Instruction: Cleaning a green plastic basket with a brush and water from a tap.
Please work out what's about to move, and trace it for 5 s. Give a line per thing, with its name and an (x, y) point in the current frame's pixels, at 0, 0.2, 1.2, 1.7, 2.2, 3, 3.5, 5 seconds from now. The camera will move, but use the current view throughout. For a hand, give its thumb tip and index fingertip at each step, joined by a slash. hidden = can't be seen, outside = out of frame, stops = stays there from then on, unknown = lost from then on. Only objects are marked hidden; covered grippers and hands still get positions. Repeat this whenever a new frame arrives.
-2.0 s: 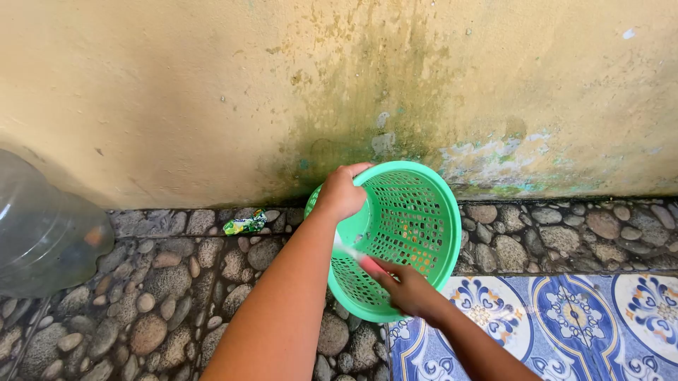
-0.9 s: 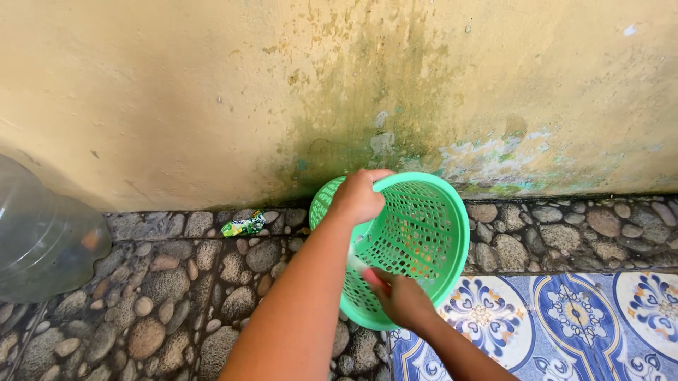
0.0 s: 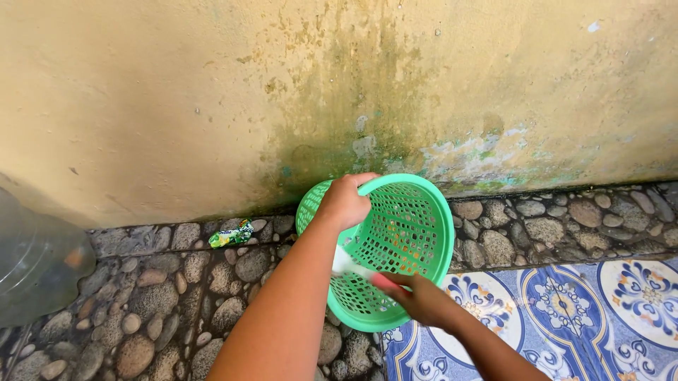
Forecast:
green plastic basket: (381, 249) (380, 249) (371, 230) (342, 207) (351, 212) (310, 248) (300, 250) (365, 252)
white brush with pink handle: (372, 276) (408, 233) (373, 267) (374, 169) (364, 200) (358, 289) (297, 281) (358, 225)
left hand: (365, 197)/(380, 178) (371, 198)/(383, 178) (336, 183)/(340, 163) (289, 207)/(275, 184) (297, 222)/(278, 199) (331, 232)/(353, 197) (348, 240)/(364, 214) (335, 196)/(347, 175)
right hand: (385, 285)/(383, 272) (417, 264)/(411, 245) (397, 281)/(393, 262) (380, 193)/(384, 178) (376, 212)/(378, 198) (378, 291)/(373, 279) (321, 313)/(315, 305) (359, 246)/(360, 232)

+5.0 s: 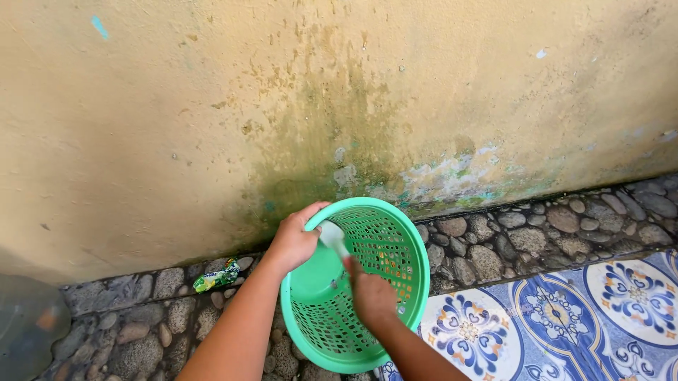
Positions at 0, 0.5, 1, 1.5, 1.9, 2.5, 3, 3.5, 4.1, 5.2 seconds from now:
green plastic basket: (353, 283) (345, 283) (336, 278) (355, 286) (367, 286) (366, 284) (368, 281) (355, 282) (343, 273) (348, 274)
white brush with pink handle: (344, 255) (314, 278) (320, 291) (341, 293) (338, 294) (341, 292) (375, 269) (374, 266) (367, 275) (374, 269)
left hand: (319, 229)/(329, 207) (316, 227)/(324, 207) (307, 228)/(314, 212) (335, 228)/(344, 212) (361, 226)/(370, 211) (369, 235)/(386, 218) (368, 226)/(376, 209) (341, 230)/(351, 209) (302, 226)/(309, 205) (312, 234)/(321, 207)
right hand: (347, 276)/(347, 261) (320, 292)/(320, 284) (327, 298)/(326, 282) (345, 296)/(347, 292) (346, 294)/(351, 291) (361, 303)/(352, 286) (377, 286)/(386, 287) (387, 283)/(383, 266) (373, 286)/(375, 273) (388, 288)/(381, 275)

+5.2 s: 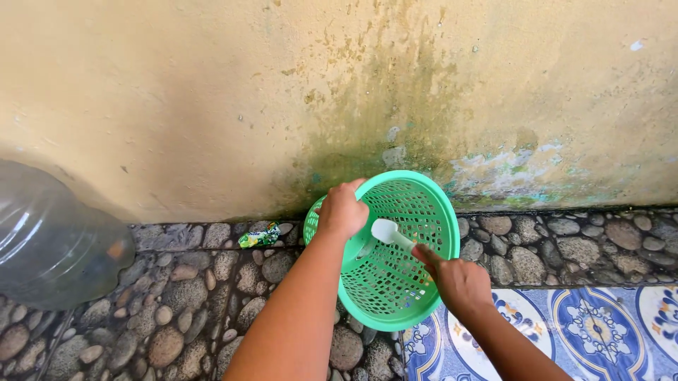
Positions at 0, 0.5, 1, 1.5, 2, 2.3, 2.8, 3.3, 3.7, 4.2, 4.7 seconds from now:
white brush with pink handle: (411, 247) (379, 283) (369, 272) (416, 253) (419, 263) (383, 284) (423, 237) (364, 270) (359, 271) (356, 253) (393, 230)
left hand: (356, 203)/(368, 179) (356, 202)/(368, 178) (359, 201)/(364, 177) (363, 199)/(371, 175) (376, 200)/(387, 178) (379, 200)/(393, 179) (372, 197)/(385, 178) (347, 199)/(358, 185) (344, 203)/(359, 181) stops
right hand: (423, 267)/(417, 254) (393, 296)/(389, 278) (380, 281)/(371, 275) (421, 265)/(421, 255) (430, 277)/(429, 260) (400, 292)/(397, 280) (431, 259)/(432, 239) (375, 282)/(374, 271) (371, 278)/(374, 271) (362, 258)/(365, 258) (401, 248)/(406, 256)

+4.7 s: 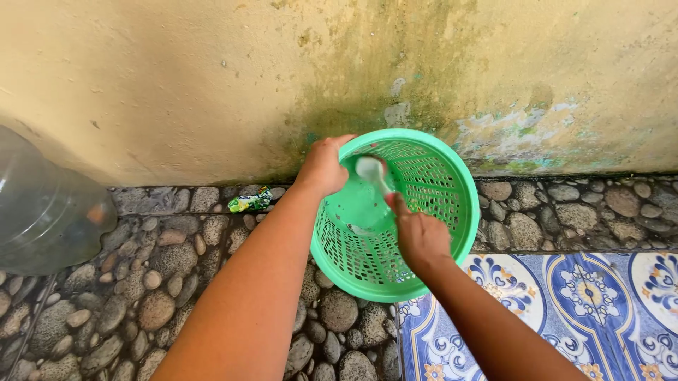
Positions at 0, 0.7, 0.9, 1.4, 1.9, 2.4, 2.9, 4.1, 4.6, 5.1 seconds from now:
green plastic basket: (393, 213) (397, 213) (394, 214) (395, 211) (379, 217) (383, 214) (384, 211) (399, 208) stops
white brush with pink handle: (388, 195) (360, 224) (400, 195) (409, 219) (362, 203) (378, 203) (402, 210) (363, 224) (401, 222) (396, 231)
left hand: (338, 167)/(358, 137) (345, 163)/(365, 135) (345, 164)/(365, 136) (336, 166)/(353, 136) (332, 163)/(352, 138) (327, 167)/(350, 136) (327, 168)/(349, 137) (335, 167)/(346, 131) (332, 171)/(339, 132) (333, 175)/(342, 137)
right hand: (396, 213)/(401, 221) (365, 226)/(367, 223) (409, 207)/(411, 209) (411, 227)/(414, 231) (369, 207)/(373, 208) (389, 214)/(389, 210) (410, 223)/(411, 221) (371, 242)/(374, 234) (402, 234)/(407, 252) (408, 248)/(408, 235)

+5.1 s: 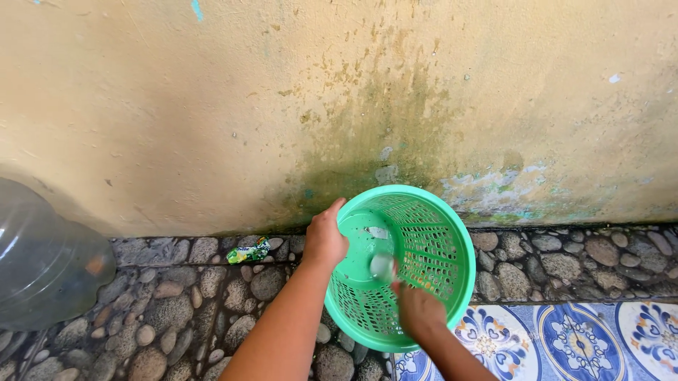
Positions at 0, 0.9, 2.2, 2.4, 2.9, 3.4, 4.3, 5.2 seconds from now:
green plastic basket: (397, 267) (406, 262) (385, 183) (389, 190) (380, 229) (382, 210) (403, 163) (412, 173)
white brush with pink handle: (394, 282) (388, 283) (611, 115) (528, 134) (430, 184) (331, 240) stops
left hand: (336, 232)/(344, 198) (350, 225)/(360, 190) (308, 140)/(311, 122) (315, 147)/(317, 130) (315, 186)/(317, 170) (311, 175)/(314, 163) (309, 108)/(310, 85) (319, 126)/(312, 99)
right hand: (406, 299)/(405, 285) (395, 294)/(390, 281) (601, 121)/(592, 134) (525, 141)/(508, 144) (443, 177)/(434, 191) (431, 145)/(453, 127) outside outside

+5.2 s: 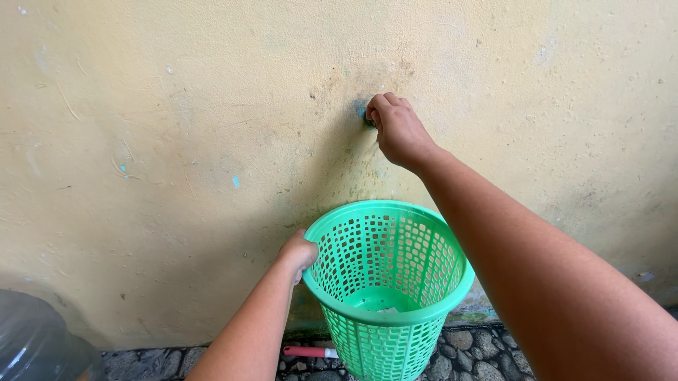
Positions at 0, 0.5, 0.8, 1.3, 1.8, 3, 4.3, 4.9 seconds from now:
green plastic basket: (386, 289) (385, 291) (385, 290) (387, 291) (391, 287) (393, 304) (363, 302) (382, 310)
left hand: (312, 253)/(307, 232) (312, 258)/(308, 234) (313, 257)/(308, 235) (315, 257)/(313, 239) (317, 254)/(308, 229) (333, 261)/(327, 246) (364, 244)/(357, 232) (356, 244)/(343, 235)
right hand: (376, 113)/(372, 116) (372, 108)/(369, 115) (373, 109)/(367, 107) (369, 107)/(362, 99) (374, 105)/(364, 101) (379, 107)/(372, 103) (419, 243)/(413, 257) (442, 258)/(431, 269)

